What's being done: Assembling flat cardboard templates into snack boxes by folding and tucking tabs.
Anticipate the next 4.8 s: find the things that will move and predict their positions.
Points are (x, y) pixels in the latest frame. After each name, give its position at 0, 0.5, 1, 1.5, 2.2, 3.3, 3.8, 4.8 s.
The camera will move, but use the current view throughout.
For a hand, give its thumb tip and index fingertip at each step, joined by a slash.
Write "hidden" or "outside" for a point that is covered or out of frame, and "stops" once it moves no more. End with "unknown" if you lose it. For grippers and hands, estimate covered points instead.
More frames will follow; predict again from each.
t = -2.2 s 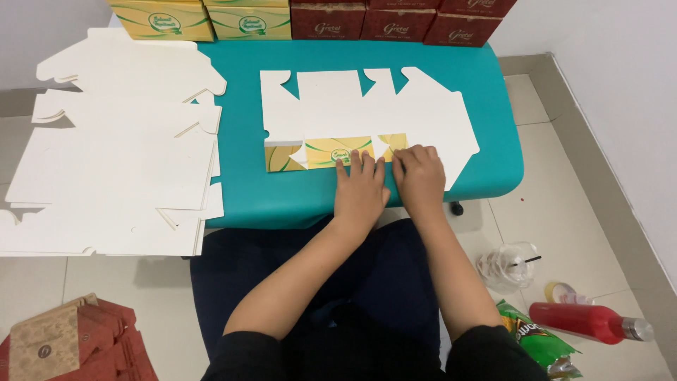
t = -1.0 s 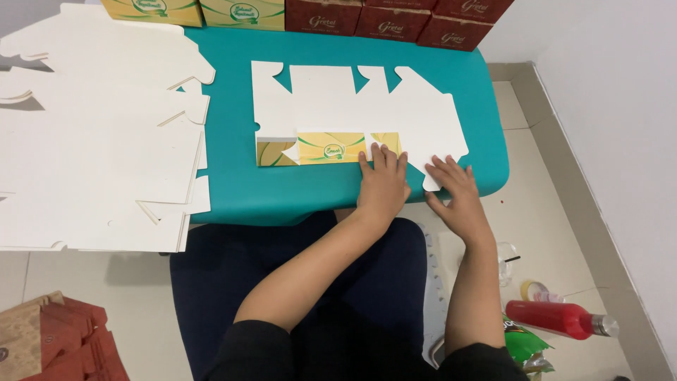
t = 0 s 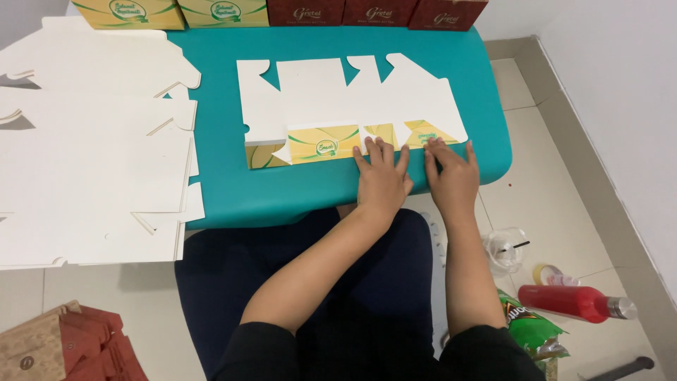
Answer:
yellow and white cardboard snack box: (349, 108) (350, 108) (349, 108) (344, 107) (338, 110) (348, 122) (361, 121) (362, 130)
left hand: (404, 174)/(402, 145) (406, 172)/(400, 145) (424, 173)/(407, 145) (435, 171)/(433, 142) (448, 166)/(443, 142) (452, 176)/(464, 168) (367, 207)/(375, 198) (271, 179)/(268, 158)
right hand: (427, 152)/(426, 148) (443, 145)/(442, 142) (442, 149)/(442, 143) (448, 142)/(447, 136) (454, 122)/(452, 110) (476, 124)/(461, 93) (438, 184)/(427, 177) (275, 161)/(277, 156)

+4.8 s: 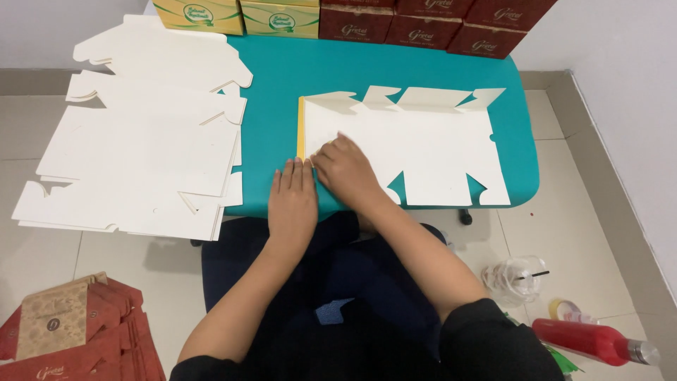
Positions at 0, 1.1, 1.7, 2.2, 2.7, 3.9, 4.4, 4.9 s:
left hand: (310, 180)/(309, 160) (321, 185)/(308, 162) (354, 193)/(349, 165) (361, 195)/(359, 162) (366, 200)/(364, 167) (372, 196)/(365, 168) (387, 195)/(396, 167) (396, 193)/(397, 166)
right hand: (314, 164)/(315, 160) (346, 214)/(355, 177) (377, 212)/(361, 181) (387, 166)/(402, 149) (371, 175)/(373, 170) (419, 203)/(414, 185) (420, 162)/(433, 152) (450, 169)/(451, 176)

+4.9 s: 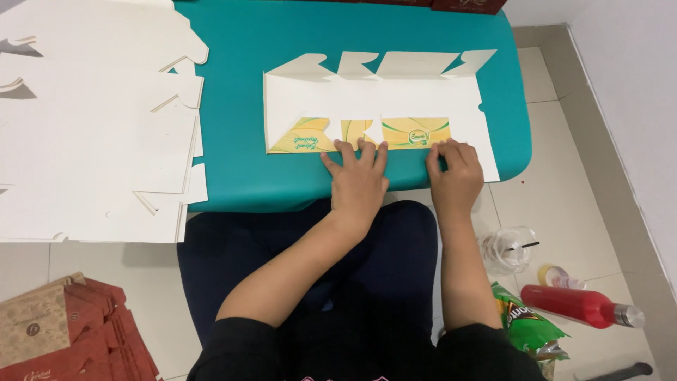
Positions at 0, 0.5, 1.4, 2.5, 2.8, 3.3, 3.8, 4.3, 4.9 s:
left hand: (379, 174)/(379, 145) (378, 172)/(379, 144) (432, 201)/(437, 150) (415, 139)/(419, 120) (417, 135)/(408, 134) (415, 134)/(407, 132) (415, 134)/(407, 132) (387, 149)/(384, 125) (386, 126)/(387, 125)
right hand: (437, 146)/(437, 153) (417, 148)/(419, 147) (483, 164)/(486, 139) (471, 135)/(482, 113) (483, 137)/(495, 134) (480, 138)/(490, 141) (447, 126)/(440, 117) (433, 128)/(423, 122) (431, 130)/(418, 121)

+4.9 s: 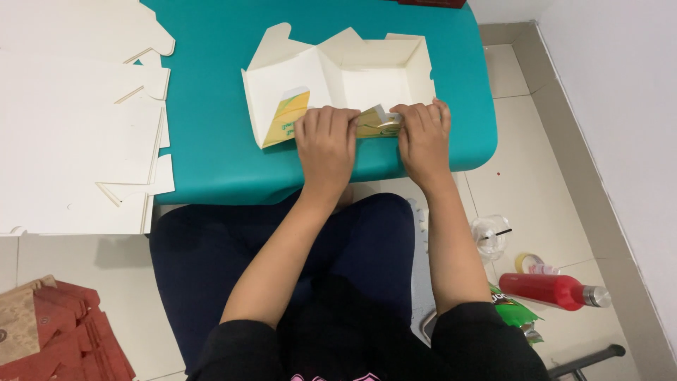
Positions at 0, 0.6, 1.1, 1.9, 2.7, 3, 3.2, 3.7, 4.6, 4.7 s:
yellow and white cardboard snack box: (341, 89) (347, 91) (339, 72) (327, 93) (309, 44) (325, 28) (327, 30) (326, 33) stops
left hand: (357, 115)/(358, 114) (381, 114)/(383, 118) (375, 122)/(387, 114) (369, 204)/(332, 130) (288, 90)/(278, 80) (292, 74)/(285, 67) (289, 67)/(283, 60) (282, 64)/(277, 57) (283, 72)/(288, 56) (284, 72)/(289, 57)
right hand: (404, 120)/(391, 112) (403, 120)/(391, 107) (384, 133)/(377, 124) (367, 144)/(349, 134) (352, 81)/(348, 64) (345, 54)/(332, 43) (343, 56)/(335, 55) (361, 56)/(350, 51) (317, 57)/(319, 53) (322, 51)/(324, 47)

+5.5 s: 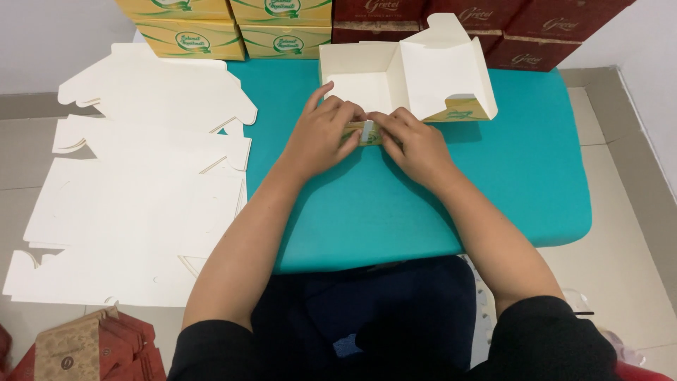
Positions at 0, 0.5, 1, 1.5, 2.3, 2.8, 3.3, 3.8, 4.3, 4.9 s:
yellow and white cardboard snack box: (400, 87) (398, 86) (398, 87) (398, 87) (398, 141) (367, 109) (365, 112) (365, 116) (366, 118) (364, 110)
left hand: (357, 129)/(358, 119) (347, 118)/(343, 114) (349, 122)/(351, 113) (364, 130)/(359, 127) (313, 86)/(330, 86) (318, 88)/(319, 70) (332, 112)/(311, 57) (324, 115)/(311, 62) (317, 124)/(312, 60) (315, 118)/(317, 58)
right hand: (385, 132)/(373, 118) (383, 133)/(372, 118) (382, 134)/(372, 120) (382, 137)/(373, 123) (441, 184)/(433, 180) (444, 118)/(436, 118) (418, 90)/(422, 73) (420, 109)/(423, 81) (420, 112)/(424, 87) (412, 114)/(422, 65)

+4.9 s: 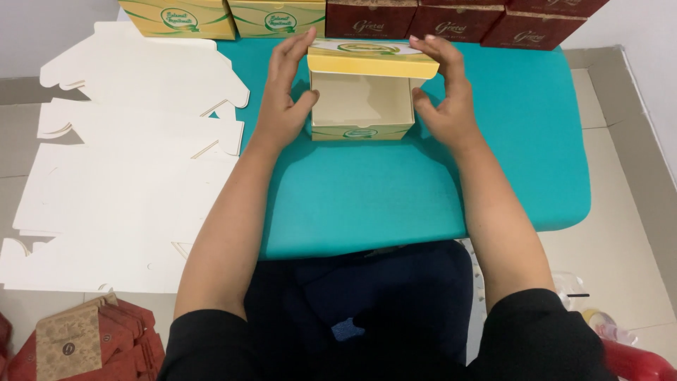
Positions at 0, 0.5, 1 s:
left hand: (314, 99)/(315, 33) (340, 112)/(333, 61) (339, 117)/(335, 67)
right hand: (415, 94)/(428, 41) (390, 104)/(386, 70) (395, 112)/(382, 76)

